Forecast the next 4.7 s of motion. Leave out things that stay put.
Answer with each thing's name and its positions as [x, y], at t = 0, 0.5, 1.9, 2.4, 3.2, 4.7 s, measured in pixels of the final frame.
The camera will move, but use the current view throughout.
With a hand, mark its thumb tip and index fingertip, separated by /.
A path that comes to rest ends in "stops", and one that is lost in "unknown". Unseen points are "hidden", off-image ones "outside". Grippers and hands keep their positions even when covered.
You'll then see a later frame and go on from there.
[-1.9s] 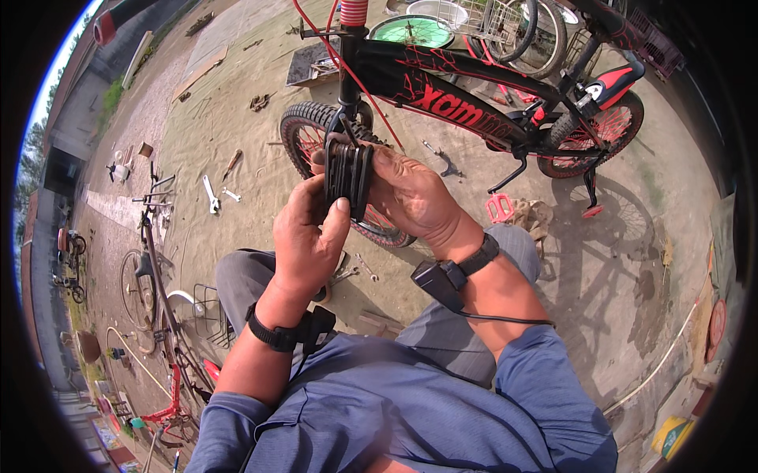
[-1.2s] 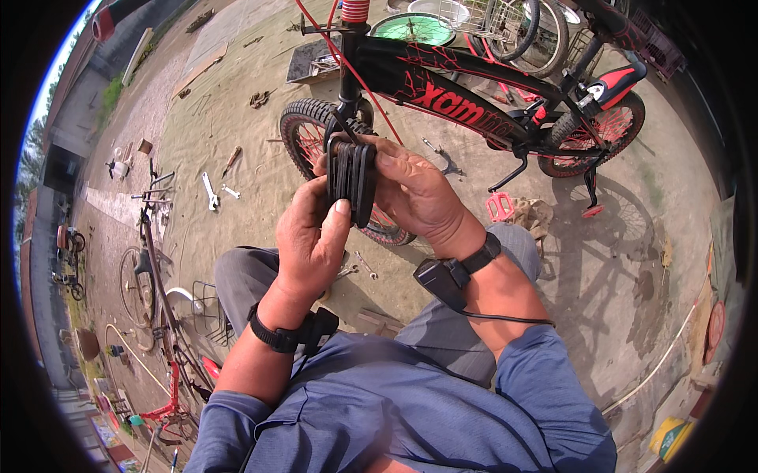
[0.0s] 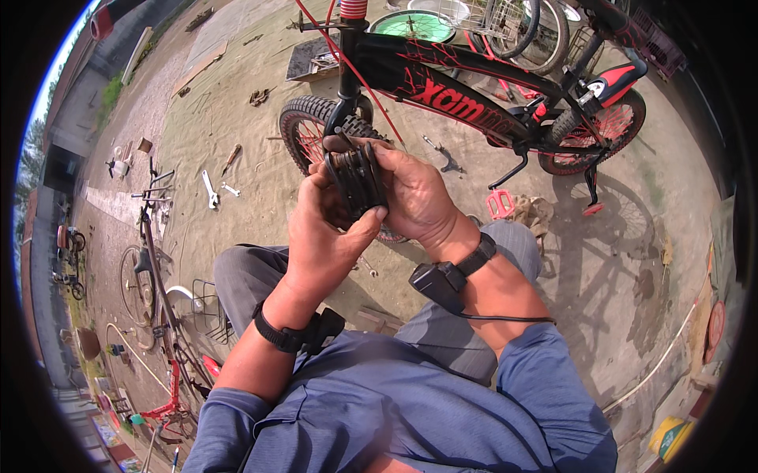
left hand: [378, 212]/[347, 172] [374, 210]/[347, 170] [365, 207]/[331, 177] [365, 207]/[329, 180] [365, 209]/[333, 177] [362, 206]/[359, 188]
right hand: [374, 145]/[337, 141] [373, 147]/[338, 139] [357, 168]/[331, 145] [353, 185]/[336, 155] [354, 179]/[339, 154] [378, 140]/[332, 146]

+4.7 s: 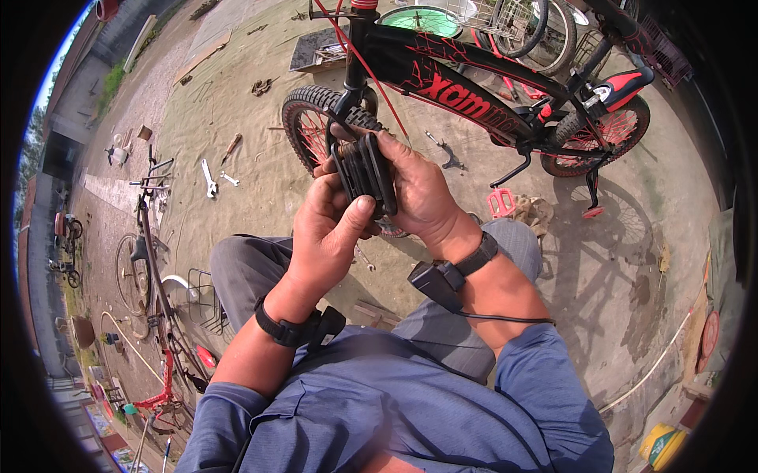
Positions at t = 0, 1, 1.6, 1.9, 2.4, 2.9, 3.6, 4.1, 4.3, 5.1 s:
black folding multi-tool: [365, 175] [361, 181] [356, 183] [358, 186] [358, 189] [358, 191] [356, 192] [343, 195] stops
left hand: [365, 199]/[362, 180] [334, 191]/[368, 182] [331, 191]/[372, 187] [333, 193]/[373, 194] [330, 193]/[374, 197] [324, 192]/[375, 194] [324, 192]/[369, 185] [350, 205]/[356, 181] stops
right hand: [384, 132]/[337, 137] [376, 146]/[347, 135] [373, 152]/[353, 139] [375, 150]/[354, 143] [374, 146]/[361, 141] [382, 150]/[362, 138] [370, 170]/[354, 150] [367, 181]/[346, 159] [368, 183]/[350, 158] [368, 175]/[348, 154]

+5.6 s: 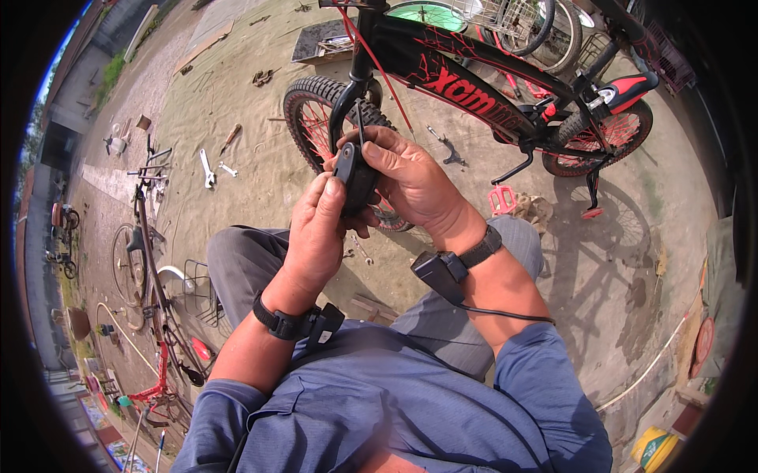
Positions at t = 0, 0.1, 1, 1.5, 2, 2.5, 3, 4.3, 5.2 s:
black folding multi-tool: [353, 177] [354, 177] [379, 184] [383, 196] [345, 192] [270, 183] [192, 206] [97, 266] [71, 224]
left hand: [329, 179]/[362, 173] [325, 179]/[361, 173] [318, 208]/[302, 188] [273, 248]/[274, 231] [289, 218]/[302, 219] [287, 225]/[302, 228] [260, 266]/[281, 271] [153, 333]/[169, 338] [124, 300]/[136, 305]
right hand: [371, 144]/[346, 139] [372, 140]/[348, 136] [383, 145]/[360, 150] [376, 148]/[362, 170] [328, 164]/[339, 177] [260, 163]/[269, 174] [189, 191]/[197, 199] [101, 255]/[104, 266] [76, 206]/[77, 222]

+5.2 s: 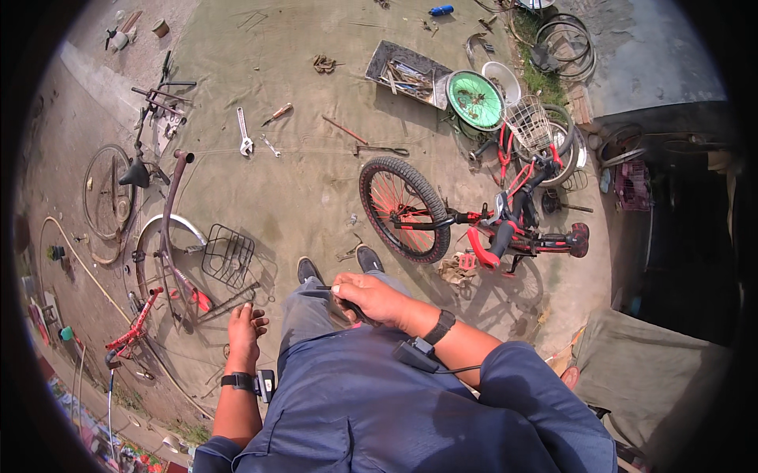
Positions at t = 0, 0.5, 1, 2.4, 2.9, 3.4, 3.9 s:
black folding multi-tool: [351, 307] [300, 306] [309, 289] [223, 333] [214, 362] [223, 385] [248, 413]
left hand: [247, 304]/[252, 304] [212, 300]/[217, 300] [216, 290]/[222, 292] [264, 391]/[266, 396] [285, 414]/[289, 414] [259, 425]/[262, 427] [248, 410]/[249, 412]
right hand: [332, 288]/[338, 299] [276, 283]/[281, 294] [282, 261]/[286, 274] [202, 326]/[219, 332] [197, 362]/[213, 362] [208, 379]/[220, 379] [242, 408]/[249, 411]

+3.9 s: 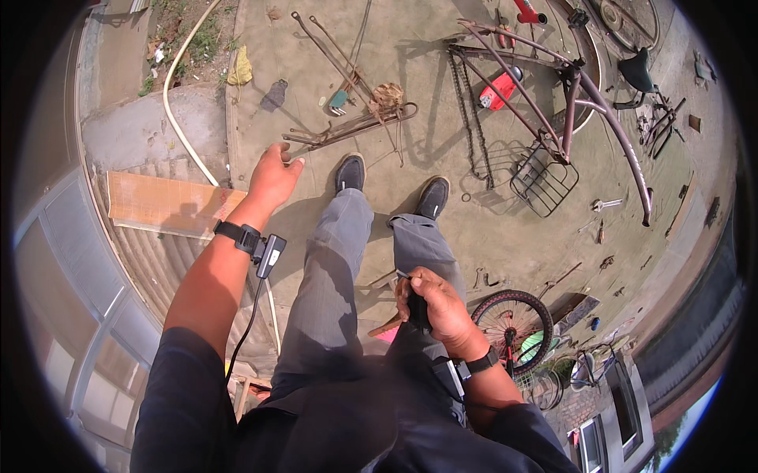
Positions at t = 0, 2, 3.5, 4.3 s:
black folding multi-tool: [417, 306] [450, 213] [398, 413] [402, 399]
hex key set in green holder: [340, 98] [295, 122] [399, 404] [410, 395]
left hand: [299, 159]/[284, 147] [290, 129]/[290, 123] [385, 409]/[392, 385] [412, 317]/[405, 293]
right hand: [415, 278]/[408, 292] [457, 194]/[445, 209] [411, 405]/[407, 393] [416, 396]/[415, 388]

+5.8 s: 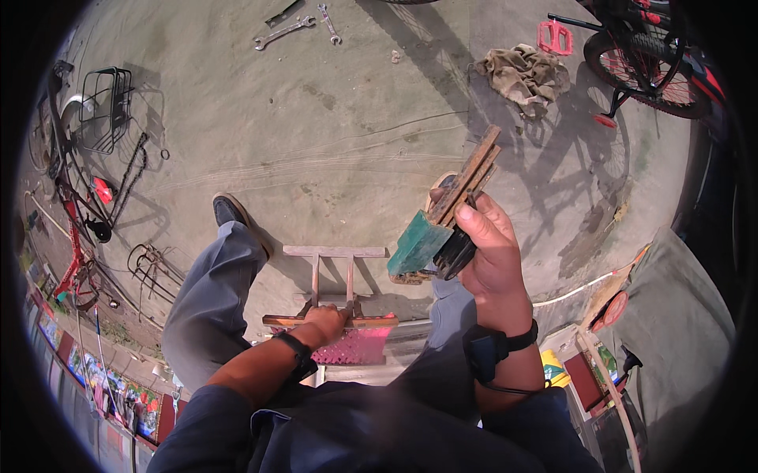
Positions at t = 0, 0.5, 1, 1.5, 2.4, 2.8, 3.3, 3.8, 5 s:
black folding multi-tool: [456, 248] [429, 230] [302, 321] [237, 253] [231, 211] [220, 237] [218, 248] [218, 284] [238, 258]
hex key set in green holder: [424, 239] [390, 220] [226, 302] [163, 294] [181, 278] [178, 272] [179, 272] [194, 300] [196, 259]
folding stool with pink woven seat: [343, 337] [330, 270] stops
left hand: [342, 330]/[343, 316] [340, 225]/[356, 179] [220, 323]/[227, 274] [156, 312]/[160, 266] [169, 289]/[186, 250] [141, 261]/[194, 247] [157, 248]/[202, 277] [187, 270]/[227, 327] [179, 281]/[182, 238]
right hand: [466, 207]/[442, 188] [421, 177]/[402, 163] [259, 299]/[247, 272] [189, 164]/[161, 200] [191, 157]/[182, 142] [175, 195]/[170, 163] [172, 224]/[168, 174] [169, 257]/[159, 219] [171, 207]/[166, 160]

